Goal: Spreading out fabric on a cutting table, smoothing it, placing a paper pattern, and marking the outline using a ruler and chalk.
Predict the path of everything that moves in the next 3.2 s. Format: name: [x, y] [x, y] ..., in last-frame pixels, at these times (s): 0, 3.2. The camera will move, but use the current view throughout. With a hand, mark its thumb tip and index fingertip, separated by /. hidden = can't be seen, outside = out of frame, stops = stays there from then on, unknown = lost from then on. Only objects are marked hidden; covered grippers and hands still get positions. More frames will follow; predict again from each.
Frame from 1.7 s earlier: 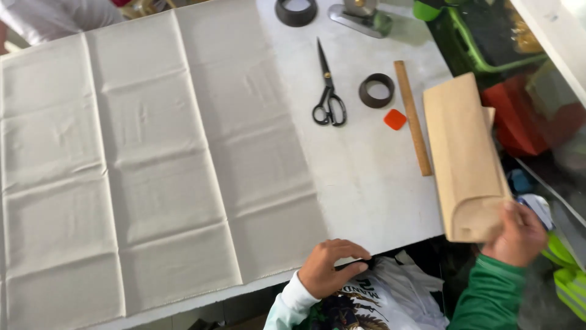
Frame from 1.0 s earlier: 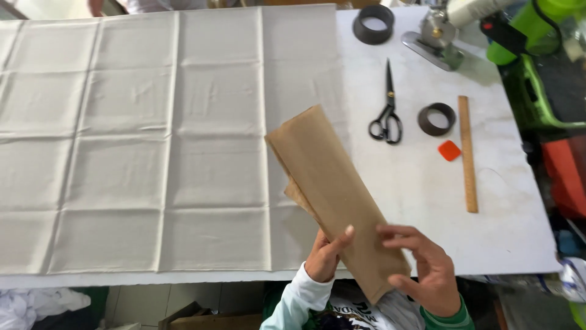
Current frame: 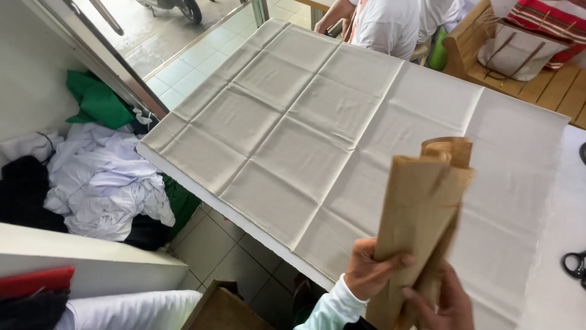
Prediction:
brown paper pattern: [417, 234] [353, 172]
left hand: [407, 257]/[390, 261] [275, 69]/[273, 61]
right hand: [402, 296]/[425, 254] [567, 272]/outside

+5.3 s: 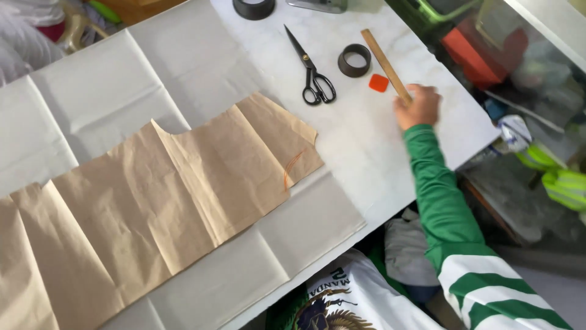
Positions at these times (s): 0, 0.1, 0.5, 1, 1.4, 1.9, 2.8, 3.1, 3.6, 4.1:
wooden ruler: [390, 72] [389, 70] [400, 81] [400, 81] [400, 81] [400, 81] [400, 81] [400, 81] [400, 81] [421, 90]
small dark ring weight: [354, 60] [354, 60] [354, 60] [291, 87] [203, 181] [206, 177] stops
orange tailor's chalk: [378, 83] [378, 83] [378, 83] [378, 83] [378, 83] [379, 105] [371, 128] [369, 136] hidden hidden
black tailor's scissors: [311, 72] [311, 72] [311, 72] [311, 72] [311, 72] [311, 72] [347, 81] [360, 138] [356, 91] [356, 91]
right hand: [393, 102]/[398, 93] [406, 98]/[424, 88] [367, 89]/[366, 61] [303, 100]/[301, 84] [223, 184]/[213, 178] [372, 106]/[371, 97] [333, 82]/[352, 84] [361, 134]/[372, 138] [348, 86]/[377, 93] [410, 83]/[431, 87]

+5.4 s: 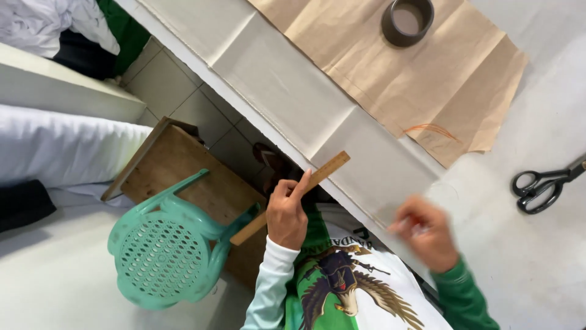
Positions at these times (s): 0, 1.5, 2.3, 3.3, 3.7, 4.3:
wooden ruler: [290, 198] [291, 188] [291, 192] [235, 142] stops
orange tailor's chalk: hidden [458, 174] [361, 139] [352, 172] [359, 165] [358, 165]
left hand: [289, 196]/[308, 170] [316, 173]/[313, 159] [316, 174]/[315, 161] [261, 125]/[253, 110] stops
right hand: [379, 241]/[395, 234] [460, 177]/[467, 168] [360, 146]/[362, 133] [361, 176]/[364, 160] [370, 167]/[372, 149] [368, 167]/[371, 149]

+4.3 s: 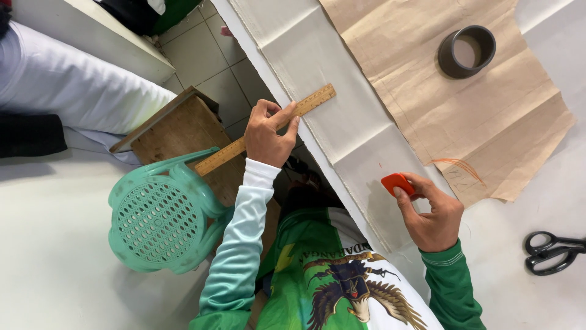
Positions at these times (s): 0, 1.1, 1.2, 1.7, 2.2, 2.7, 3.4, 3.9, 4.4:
wooden ruler: [266, 130] [265, 132] [264, 131] [257, 154] [232, 110] [228, 64] [220, 65] [221, 62] [217, 60]
orange tailor's chalk: [397, 185] [349, 91] [347, 93] [379, 197] [306, 226] [295, 195] [316, 70] [305, 16] hidden
left hand: [296, 117]/[295, 103] [298, 118]/[297, 103] [298, 117]/[297, 103] [283, 139]/[275, 123] [251, 89]/[241, 74] [257, 51]/[254, 31] [250, 54]/[250, 37] [250, 52]/[250, 37] [249, 46]/[251, 31]
right hand: [396, 189]/[403, 171] [346, 96]/[350, 77] [344, 98]/[345, 79] [378, 197]/[387, 179] [308, 230]/[308, 224] [297, 197]/[297, 194] [305, 82]/[313, 72] [301, 28]/[304, 6] [299, 21]/[291, 6]

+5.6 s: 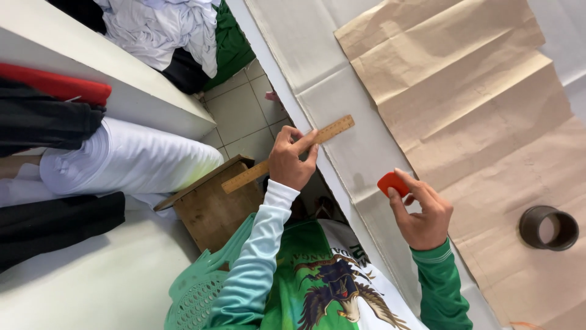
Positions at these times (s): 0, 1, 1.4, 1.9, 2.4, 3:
wooden ruler: [288, 154] [285, 152] [284, 151] [285, 154] [264, 106] [258, 104]
orange tailor's chalk: [393, 184] [369, 122] [368, 123] [383, 122] [364, 188] [371, 140]
left hand: [316, 146]/[316, 130] [314, 142]/[317, 130] [314, 143]/[317, 129] [314, 143]/[317, 131] [291, 94]/[288, 78] [286, 95]/[286, 79]
right hand: [392, 189]/[396, 170] [365, 127]/[372, 110] [364, 128]/[373, 110] [376, 129]/[377, 113] [360, 191]/[370, 174] [369, 145]/[379, 124]

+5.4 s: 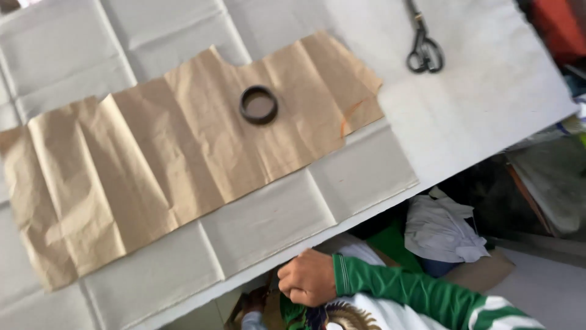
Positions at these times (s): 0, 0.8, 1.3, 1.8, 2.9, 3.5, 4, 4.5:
wooden ruler: hidden [270, 286] hidden hidden [478, 131] [471, 115] [472, 113] [490, 80]
orange tailor's chalk: hidden [429, 169] [469, 138] [467, 134] [509, 121] [497, 77] [495, 85] [473, 77]
right hand: [293, 292]/[296, 291] [424, 168]/[414, 178] [456, 129]/[465, 137] [458, 118]/[467, 144] [499, 108]/[493, 105] [482, 64]/[502, 64] [490, 77]/[499, 63] [473, 71]/[470, 60]

